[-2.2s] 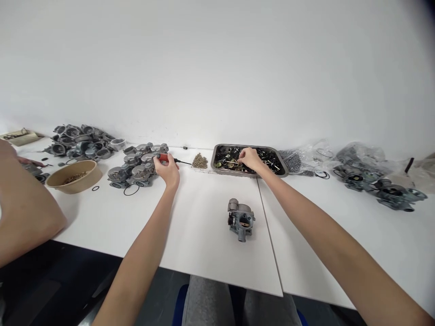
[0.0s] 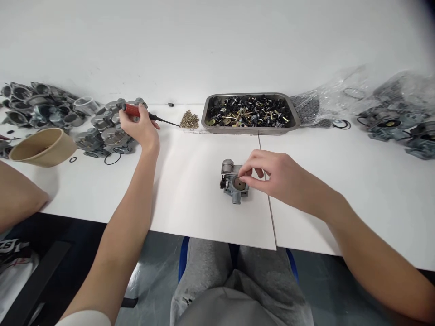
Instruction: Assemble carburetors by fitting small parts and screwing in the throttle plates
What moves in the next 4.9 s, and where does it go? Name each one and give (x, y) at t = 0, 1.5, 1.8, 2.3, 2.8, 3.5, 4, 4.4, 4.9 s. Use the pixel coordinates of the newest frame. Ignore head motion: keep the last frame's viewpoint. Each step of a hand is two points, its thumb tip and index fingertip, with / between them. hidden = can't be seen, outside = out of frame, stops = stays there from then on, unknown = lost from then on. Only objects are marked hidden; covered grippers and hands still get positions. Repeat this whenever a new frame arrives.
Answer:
round brass throttle plate: (240, 184) (240, 185) (239, 183) (240, 183) (240, 176) (240, 173) (242, 179) (239, 184) (240, 183)
right hand: (242, 176)/(240, 181) (245, 178)/(244, 185) (242, 179)/(246, 185) (244, 182)/(246, 185) (240, 173)/(245, 177) (243, 172)/(244, 169) (248, 176)/(244, 178) (242, 179)/(244, 184) (237, 179)/(238, 172)

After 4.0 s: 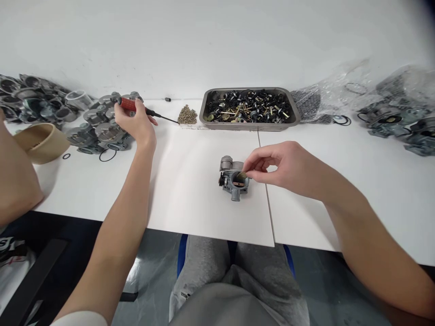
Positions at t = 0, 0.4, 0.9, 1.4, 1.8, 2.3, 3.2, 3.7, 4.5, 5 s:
red-handled screwdriver: (148, 111) (148, 111) (148, 111) (144, 105) (189, 116) (205, 128) (206, 124) (208, 126) stops
small brass screw: hidden hidden hidden hidden (230, 136) (239, 152) (247, 143) (249, 142) (250, 141) (252, 139)
left hand: (138, 99)/(133, 108) (138, 98)/(134, 108) (138, 100)/(134, 108) (134, 91)/(129, 103) (182, 101)/(174, 111) (202, 115)/(194, 123) (197, 102)/(194, 120) (196, 106)/(197, 120) stops
right hand: (247, 173)/(243, 174) (241, 176)/(243, 181) (236, 176)/(237, 169) (241, 148)/(242, 151) (236, 153)/(238, 146) (235, 156)/(234, 151) (242, 145)/(250, 136) (244, 142)/(254, 137) stops

